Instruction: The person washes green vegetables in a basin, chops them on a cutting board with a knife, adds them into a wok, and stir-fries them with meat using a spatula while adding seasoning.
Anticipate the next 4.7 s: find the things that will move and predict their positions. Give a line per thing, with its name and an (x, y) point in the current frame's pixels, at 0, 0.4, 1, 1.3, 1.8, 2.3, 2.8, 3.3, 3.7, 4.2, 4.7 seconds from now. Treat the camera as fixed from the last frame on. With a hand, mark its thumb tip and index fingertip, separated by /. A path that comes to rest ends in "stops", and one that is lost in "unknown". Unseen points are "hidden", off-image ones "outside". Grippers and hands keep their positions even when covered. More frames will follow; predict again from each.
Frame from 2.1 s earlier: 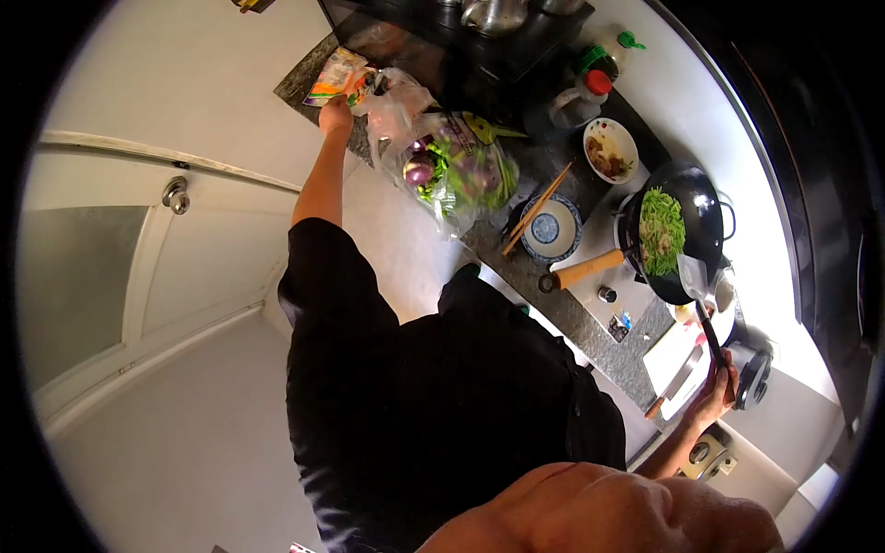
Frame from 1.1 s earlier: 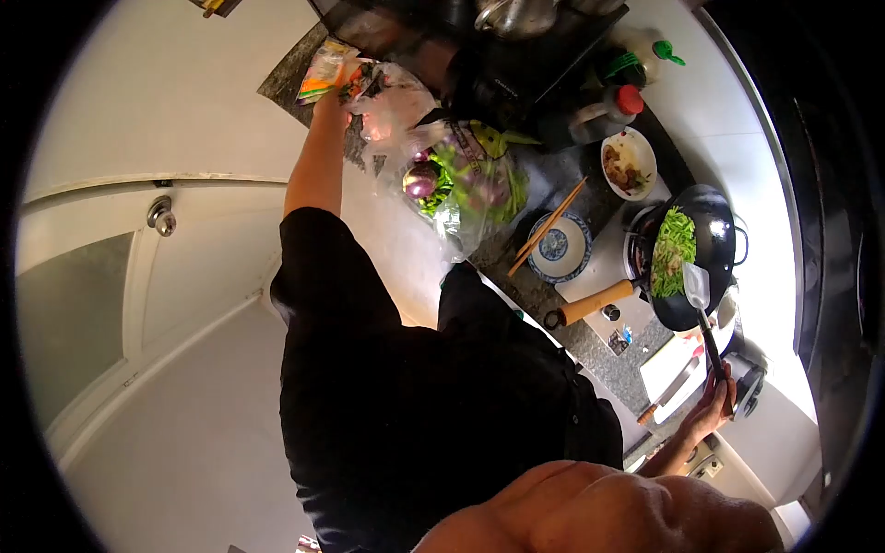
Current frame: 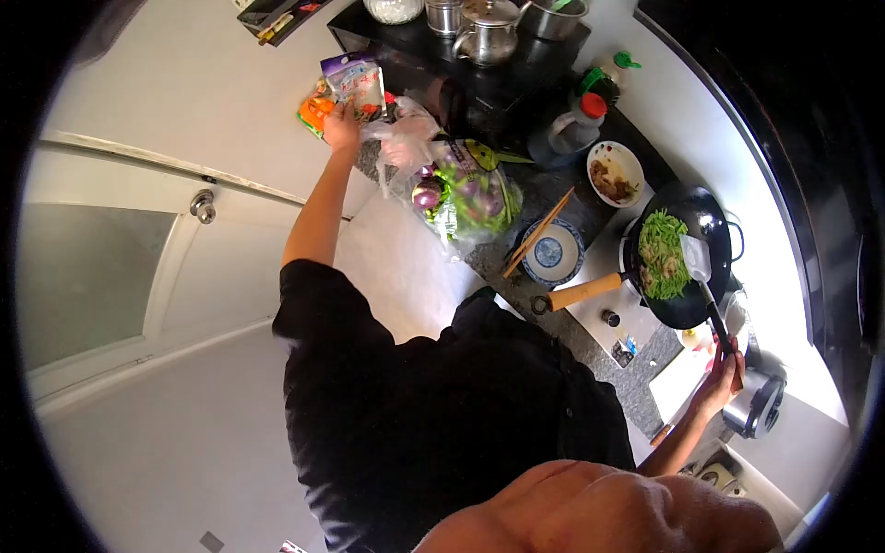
metal spatula with dark handle: (711, 301) (715, 316) (708, 336) (720, 362) (723, 375) (722, 364) (718, 365) (713, 369) (704, 361) (711, 321) (701, 279)
purple and white seasoning bag: (355, 86) (397, 93) (682, 216) (717, 280) (724, 295) (728, 278) (717, 279) (702, 278) (683, 252) (473, 101) (348, 96)
left hand: (350, 102)/(350, 108) (359, 111)/(354, 110) (642, 195)/(637, 192) (695, 259)/(698, 253) (708, 275)/(715, 272) (712, 266)/(717, 262) (700, 275)/(708, 268) (687, 281)/(686, 273) (666, 257)/(662, 252) (450, 117)/(453, 123) (334, 103)/(335, 103)
right hand: (732, 360)/(737, 349) (728, 368)/(732, 360) (708, 385)/(717, 381) (710, 402)/(721, 401) (713, 410)/(721, 409) (711, 404)/(721, 402) (711, 404)/(720, 401) (708, 408)/(716, 405) (702, 409)/(708, 405) (686, 359)/(693, 351) (722, 294)/(723, 288)

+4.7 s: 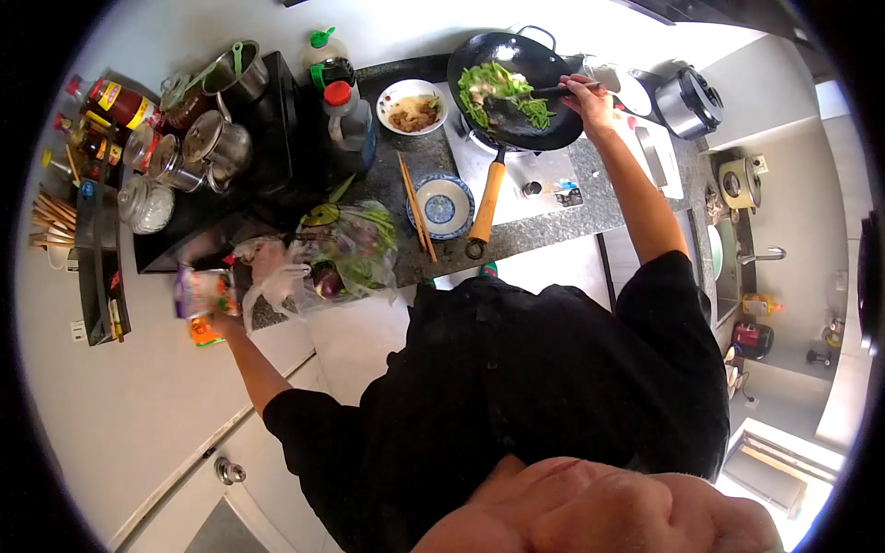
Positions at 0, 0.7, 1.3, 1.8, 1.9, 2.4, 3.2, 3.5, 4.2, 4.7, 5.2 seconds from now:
metal spatula with dark handle: (546, 93) (543, 52) (541, 104) (546, 96) (542, 82) (563, 95) (572, 80) (570, 76) (567, 120) (575, 85) (548, 97)
left hand: (205, 309)/(206, 308) (346, 266)/(347, 250) (489, 207)/(499, 207) stops
right hand: (571, 82)/(567, 78) (554, 58)/(550, 51) (568, 94)/(561, 92) (564, 90)/(561, 88) (556, 81)/(553, 78) (582, 74)/(578, 77) (600, 96)/(599, 87) (577, 97)/(574, 84) (583, 133)/(572, 121) (598, 104)/(595, 93) (580, 138)/(578, 132)

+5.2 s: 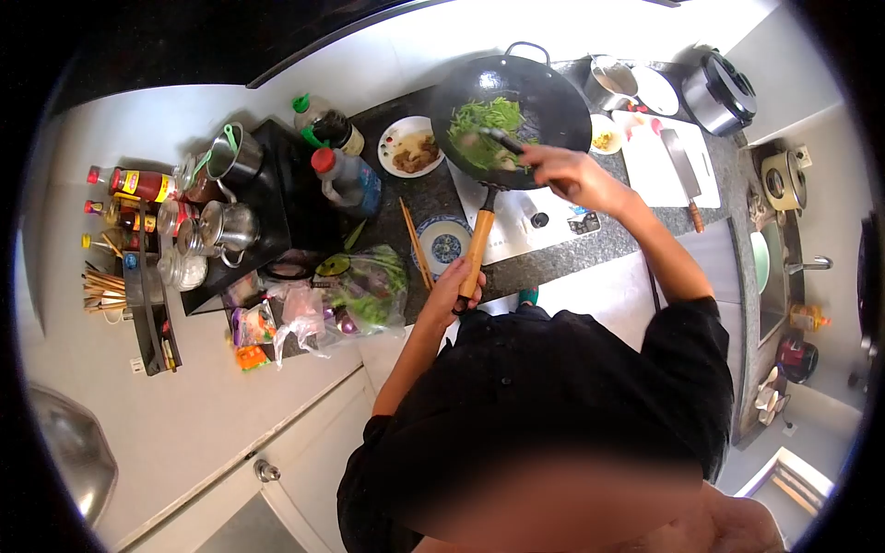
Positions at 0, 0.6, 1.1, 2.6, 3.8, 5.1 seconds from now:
metal spatula with dark handle: (509, 142) (573, 118) (538, 119) (520, 183) (548, 137) (569, 155)
chopped green vegetables with meat: (485, 131) (501, 118) (501, 112) (500, 139) (505, 132) (498, 132)
left hand: (467, 262)/(478, 260) (464, 259)/(473, 264) (458, 256)/(470, 258) (460, 255)/(469, 258) (464, 258)/(474, 259) (427, 308)/(433, 302)
right hand: (553, 184)/(545, 179) (590, 122)/(587, 111) (565, 111)/(565, 108) (541, 241)/(534, 232) (584, 153)/(577, 144) (602, 184)/(604, 169)

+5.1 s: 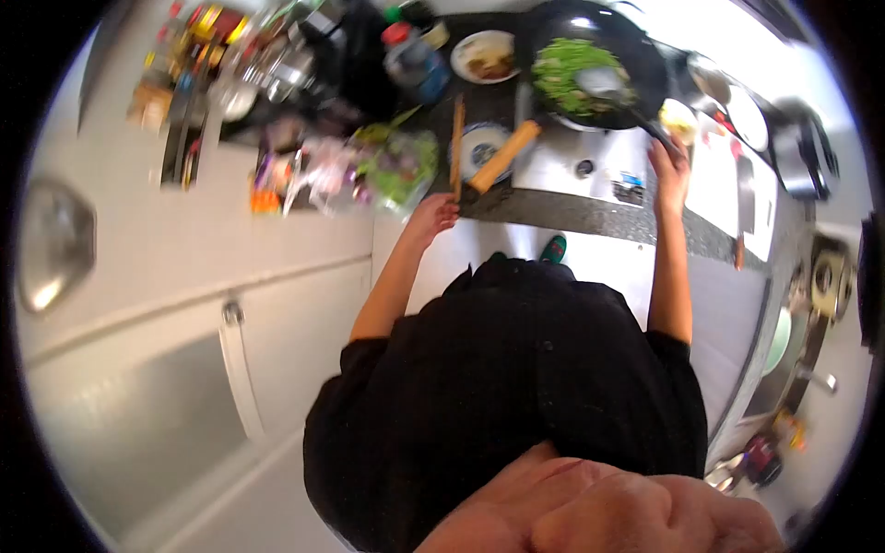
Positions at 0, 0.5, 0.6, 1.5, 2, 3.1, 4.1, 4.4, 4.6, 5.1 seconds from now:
brown dishcloth: (798, 289) (798, 289) (798, 289) (798, 289) (798, 289) (798, 289) (778, 344) (757, 339) (770, 346) (781, 350)
left hand: (443, 198)/(452, 197) (416, 237)/(413, 213) (415, 226)/(410, 198) (394, 217)/(367, 198) (546, 276)/(549, 253) (687, 196)/(688, 189) (801, 347)/(804, 339) (784, 345)/(785, 339) (783, 349)/(787, 340) (784, 354)/(789, 350)
right hand: (657, 145)/(665, 135) (573, 261)/(578, 249) (569, 270)/(574, 258) (639, 374)/(639, 361) (666, 392)/(664, 380) (791, 323)/(799, 320) (776, 345)/(774, 348) (756, 342)/(753, 342) (775, 341)/(773, 339) (786, 370)/(773, 362)

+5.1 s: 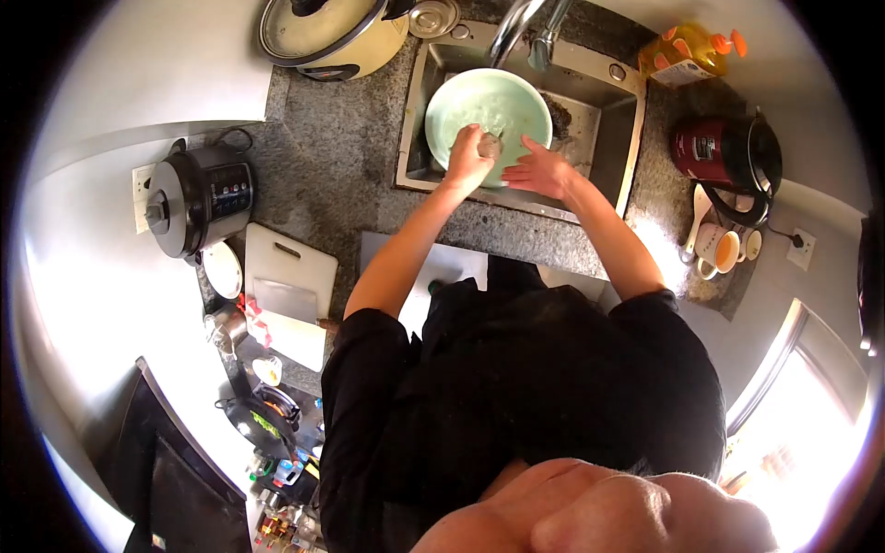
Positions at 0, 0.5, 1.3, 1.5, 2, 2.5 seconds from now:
brown dishcloth: (488, 144) (491, 137) (479, 145) (455, 182) (386, 339) (367, 452)
left hand: (488, 151)/(482, 132) (472, 110)/(487, 109) (483, 115)/(485, 120) (435, 151)/(442, 157) (394, 351)/(378, 338) (373, 461)/(372, 455)
right hand: (524, 136)/(513, 161) (513, 110)/(475, 129) (473, 158)/(483, 162) (462, 193)/(476, 186) (359, 351)/(360, 347) (358, 440)/(360, 433)

